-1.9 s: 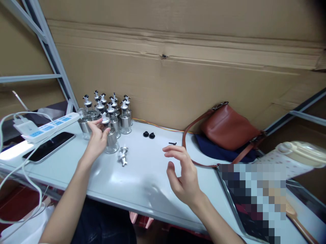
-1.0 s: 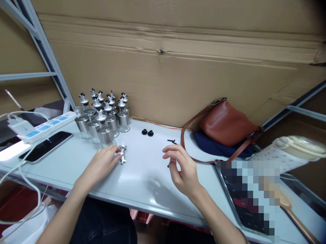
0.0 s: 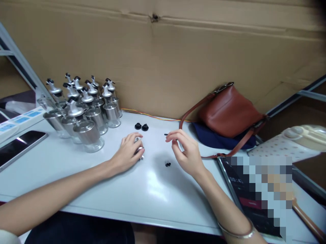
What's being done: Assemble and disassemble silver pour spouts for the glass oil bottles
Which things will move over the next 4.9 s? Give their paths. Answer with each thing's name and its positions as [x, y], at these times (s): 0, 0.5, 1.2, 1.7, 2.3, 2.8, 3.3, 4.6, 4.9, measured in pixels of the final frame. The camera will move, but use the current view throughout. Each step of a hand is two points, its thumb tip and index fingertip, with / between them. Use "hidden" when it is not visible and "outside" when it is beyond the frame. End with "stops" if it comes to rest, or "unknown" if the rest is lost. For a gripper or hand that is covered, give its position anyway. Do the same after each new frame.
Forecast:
silver pour spout: [141, 157] [136, 140] [143, 143] [145, 149] [146, 155] [145, 154] [145, 150] [147, 152] [146, 153]
small black nozzle tip: [167, 165] [167, 165] hidden hidden hidden hidden hidden [158, 151] [164, 144]
left hand: [143, 149]/[142, 152] [147, 155]/[139, 156] [149, 171]/[147, 152] [151, 179]/[158, 161] [153, 183]/[158, 169] [153, 179]/[159, 169] [152, 174]/[160, 168] stops
right hand: [175, 143]/[168, 146] [147, 165]/[149, 156] [156, 153]/[155, 151] [156, 154]/[159, 155] [154, 158]/[153, 158] [154, 157]/[153, 158] [157, 153]/[155, 156] [160, 152]/[158, 153] [163, 145]/[156, 140]

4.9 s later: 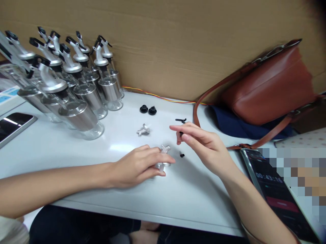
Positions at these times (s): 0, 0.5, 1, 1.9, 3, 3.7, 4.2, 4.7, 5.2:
silver pour spout: [164, 157] [162, 157] [161, 156] [160, 161] [156, 159] [156, 157] [158, 161] [156, 152] [158, 164]
small black nozzle tip: [181, 134] [170, 144] [170, 147] [169, 150] [169, 153] [167, 148] [166, 145] [166, 142] hidden
left hand: [165, 170]/[172, 164] [165, 176]/[170, 162] [158, 168]/[167, 163] [156, 172]/[165, 172] [151, 170]/[157, 162] [156, 168]/[154, 159] [155, 169]/[158, 164] [156, 163]/[153, 155] [158, 170]/[160, 168]
right hand: [180, 136]/[169, 128] [171, 146]/[171, 143] [168, 150]/[173, 148] [168, 155]/[175, 157] [165, 155]/[165, 139] [167, 148]/[165, 156] [166, 148]/[177, 163] [168, 144]/[163, 145] [165, 148]/[173, 164]

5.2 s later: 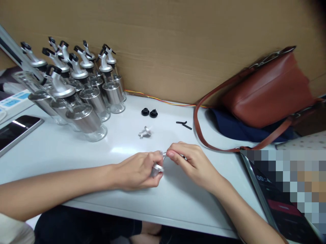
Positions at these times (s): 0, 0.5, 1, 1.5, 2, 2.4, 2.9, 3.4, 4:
silver pour spout: [159, 165] [168, 145] [188, 132] [193, 134] [171, 148] [169, 149] [169, 153] [167, 157] [165, 148]
black rubber stopper: [153, 113] [153, 113] [154, 113] [162, 132] [159, 148] [160, 150] [161, 152] [161, 156] [164, 150]
left hand: [160, 171]/[161, 169] [164, 160]/[162, 142] [156, 112]/[158, 111] [161, 134]/[160, 131] [156, 155]/[159, 149] [157, 157]/[160, 152] [157, 155]/[162, 150] [159, 159]/[164, 155] [155, 152]/[165, 144]
right hand: [166, 149]/[173, 165] [176, 141]/[172, 146] [198, 127]/[196, 134] [201, 129]/[200, 134] [178, 140]/[176, 147] [172, 145]/[174, 150] [170, 155]/[175, 156] [167, 157]/[173, 159] [163, 157]/[157, 147]

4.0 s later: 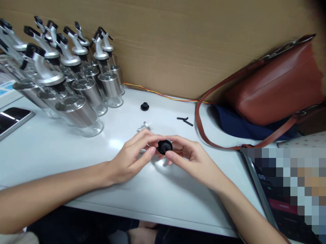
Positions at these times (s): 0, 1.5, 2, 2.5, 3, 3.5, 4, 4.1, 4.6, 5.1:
silver pour spout: [165, 145] [160, 161] [164, 141] [163, 143] [159, 143] [161, 151] [162, 155] [162, 156] [162, 150] [161, 148]
small black nozzle tip: hidden hidden [162, 132] [162, 134] [155, 132] [159, 139] [162, 144] [162, 144] [162, 138] [162, 136]
black rubber stopper: [165, 147] [160, 165] [163, 148] [161, 149] [159, 152] hidden hidden hidden [160, 160] [160, 157]
black spout lever: [187, 122] [187, 122] [187, 122] [187, 122] [186, 121] [181, 138] [168, 139] [168, 139] [167, 136] [167, 135]
left hand: [155, 149]/[165, 141] [154, 173]/[152, 161] [160, 152]/[160, 142] [160, 152]/[164, 143] [160, 149]/[159, 145] [164, 160]/[159, 133] [165, 165]/[163, 132] [164, 166]/[163, 133] [162, 158]/[165, 134] [161, 156]/[166, 132]
right hand: [164, 155]/[156, 143] [167, 174]/[162, 168] [163, 155]/[170, 149] [164, 153]/[170, 153] [180, 138]/[184, 123] [186, 138]/[183, 139] [175, 140]/[173, 143] [174, 141]/[172, 144] [173, 142]/[168, 141] [172, 143]/[167, 137]

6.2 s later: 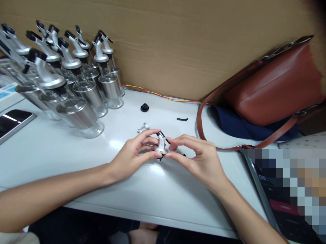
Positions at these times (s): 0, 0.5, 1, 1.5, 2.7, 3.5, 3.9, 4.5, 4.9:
silver pour spout: [161, 146] [162, 139] [163, 144] [162, 151] [162, 153] [162, 148] [166, 143] [163, 147] [163, 145]
small black nozzle tip: [158, 134] [156, 130] hidden hidden hidden hidden [173, 130] hidden hidden
black rubber stopper: [160, 157] [163, 147] [164, 152] [162, 158] [162, 159] [162, 152] [166, 154] [163, 151] [163, 149]
black spout lever: [164, 136] [161, 129] [160, 135] [159, 141] hidden hidden [166, 131] [168, 141] [163, 136]
left hand: [160, 154]/[161, 132] [157, 146]/[161, 139] [159, 156]/[166, 145] [158, 160]/[167, 152] [160, 160]/[172, 151] [157, 151]/[172, 140] [161, 157]/[165, 133] [158, 154]/[167, 142] [158, 155]/[164, 143]
right hand: [165, 153]/[170, 152] [169, 149]/[167, 143] [170, 157]/[165, 147] [170, 163]/[168, 158] [167, 163]/[173, 171] [165, 152]/[159, 148] [168, 159]/[172, 147] [163, 157]/[167, 158] [168, 154]/[165, 147]

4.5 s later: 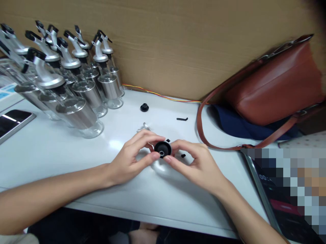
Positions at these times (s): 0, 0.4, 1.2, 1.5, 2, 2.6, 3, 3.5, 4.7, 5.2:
silver pour spout: [163, 146] [162, 144] [167, 138] [177, 139] [220, 133] [237, 175] [215, 174] [211, 188] [37, 131] [48, 101]
black rubber stopper: [162, 150] [162, 148] [171, 147] [182, 148] [218, 148] [227, 196] [209, 191] hidden [44, 146] [54, 111]
black spout lever: [168, 141] [162, 135] [162, 129] [172, 127] [222, 111] hidden [230, 143] [229, 164] [30, 114] [40, 86]
glass oil bottle with steel sleeve: [52, 105] [52, 105] [52, 105] [52, 105] outside [176, 193] [178, 182] [181, 191] [73, 159] [72, 130]
glass oil bottle with steel sleeve: [33, 97] [33, 97] [33, 97] [33, 97] [33, 97] [33, 97] [33, 97] [33, 97] [30, 101] [11, 162]
left hand: [158, 154]/[166, 141] [158, 155]/[164, 143] [122, 126]/[125, 119] outside unknown
right hand: [163, 156]/[167, 158] [168, 153]/[165, 146] [176, 148]/[161, 146] [183, 145]/[178, 146] [226, 150]/[213, 139] unknown

